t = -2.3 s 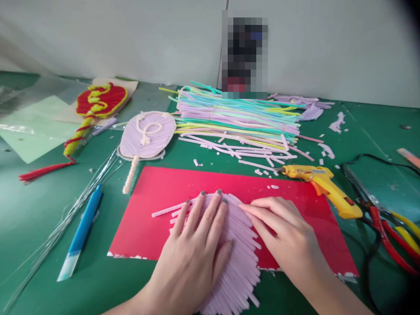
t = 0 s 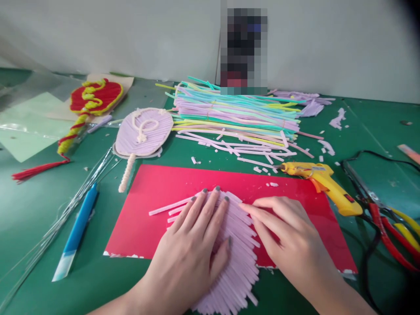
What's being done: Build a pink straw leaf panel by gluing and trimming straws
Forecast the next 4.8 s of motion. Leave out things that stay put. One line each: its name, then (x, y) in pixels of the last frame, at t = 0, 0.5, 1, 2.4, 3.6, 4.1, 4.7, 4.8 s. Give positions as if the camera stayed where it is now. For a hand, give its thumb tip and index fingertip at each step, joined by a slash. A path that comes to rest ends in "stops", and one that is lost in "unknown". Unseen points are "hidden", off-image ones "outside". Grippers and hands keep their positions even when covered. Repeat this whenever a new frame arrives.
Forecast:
right hand: (258, 215)/(242, 208) (254, 218)/(237, 210) (254, 217)/(239, 211) (250, 221)/(238, 210) (253, 218)/(242, 211) (259, 221)/(247, 222) (257, 221)/(244, 219) (255, 223)/(242, 221)

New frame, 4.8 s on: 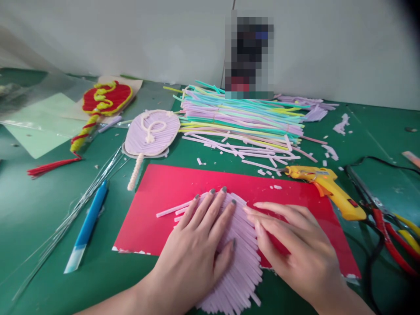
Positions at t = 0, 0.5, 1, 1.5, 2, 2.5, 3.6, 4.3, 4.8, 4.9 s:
pink straw leaf panel: (226, 254) (226, 254) (216, 256) (258, 292) (272, 195) (227, 226) (224, 186) (224, 185) hidden hidden
red and yellow scissors: (386, 225) (386, 225) (386, 225) (386, 225) (386, 225) (386, 225) (378, 228) (332, 231) (283, 236) (284, 240)
left hand: (229, 240)/(235, 205) (222, 228)/(233, 201) (175, 191)/(186, 180) (136, 178)/(158, 169) (191, 202)/(198, 188) unknown
right hand: (261, 223)/(248, 221) (263, 215)/(253, 202) (231, 217)/(240, 207) (280, 240)/(268, 212) (294, 210)/(289, 172) (259, 231)/(247, 189) (413, 250)/(405, 241) unknown

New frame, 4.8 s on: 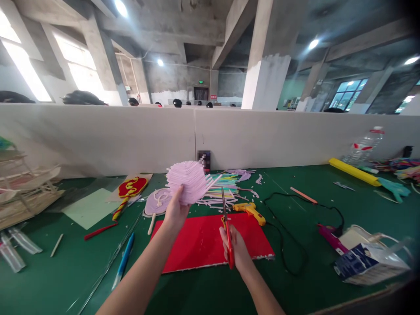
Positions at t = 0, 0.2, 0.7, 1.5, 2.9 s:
pink straw leaf panel: (187, 181) (186, 178) (190, 180) (191, 181) (200, 186)
left hand: (183, 187)/(182, 181) (184, 184)/(182, 177) (194, 185)/(190, 180) (197, 188)/(191, 184) (206, 192)/(200, 187)
right hand: (221, 227)/(224, 235) (214, 225)/(215, 228) (220, 220)/(215, 226) (218, 221)/(216, 233) (220, 219)/(219, 237)

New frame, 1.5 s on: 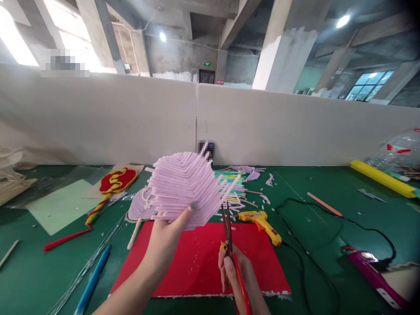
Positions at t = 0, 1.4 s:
pink straw leaf panel: (184, 188) (199, 198)
left hand: (194, 203)/(186, 191) (206, 210)/(198, 197)
right hand: (222, 251)/(217, 262) (223, 243)/(220, 265)

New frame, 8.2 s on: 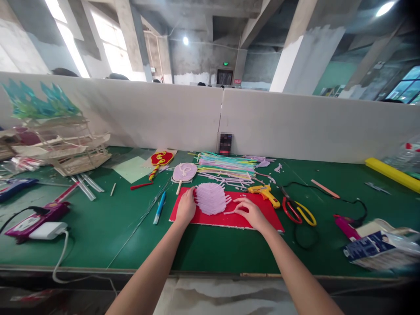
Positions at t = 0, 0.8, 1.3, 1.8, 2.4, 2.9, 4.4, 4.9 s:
pink straw leaf panel: (211, 199) (212, 216) stops
short pink straw piece: (230, 213) (234, 229) (236, 219) (233, 213) (232, 215) (231, 218) (229, 222) (228, 222)
left hand: (190, 200)/(195, 188) (188, 217)/(192, 202) (189, 215)/(192, 204) (217, 238)/(221, 234) (216, 239)/(220, 238) (216, 239)/(220, 239) (224, 245)/(229, 231) (217, 236)/(225, 226)
right hand: (235, 209)/(237, 213) (241, 229)/(243, 233) (240, 220)/(240, 221) (241, 218)/(240, 219) (236, 223)/(236, 227) (235, 226)/(236, 231) (237, 235)/(234, 236) (236, 234)/(233, 236)

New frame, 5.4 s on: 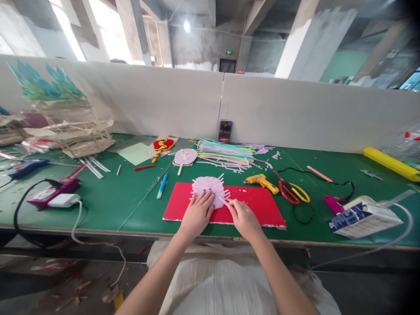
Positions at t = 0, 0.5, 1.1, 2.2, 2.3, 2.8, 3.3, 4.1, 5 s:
left hand: (212, 206)/(217, 195) (212, 207)/(217, 196) (215, 209)/(219, 198) (210, 207)/(217, 197) (208, 207)/(216, 198) (209, 209)/(214, 211) (215, 220)/(216, 206) (216, 226)/(214, 210) (215, 226)/(212, 211)

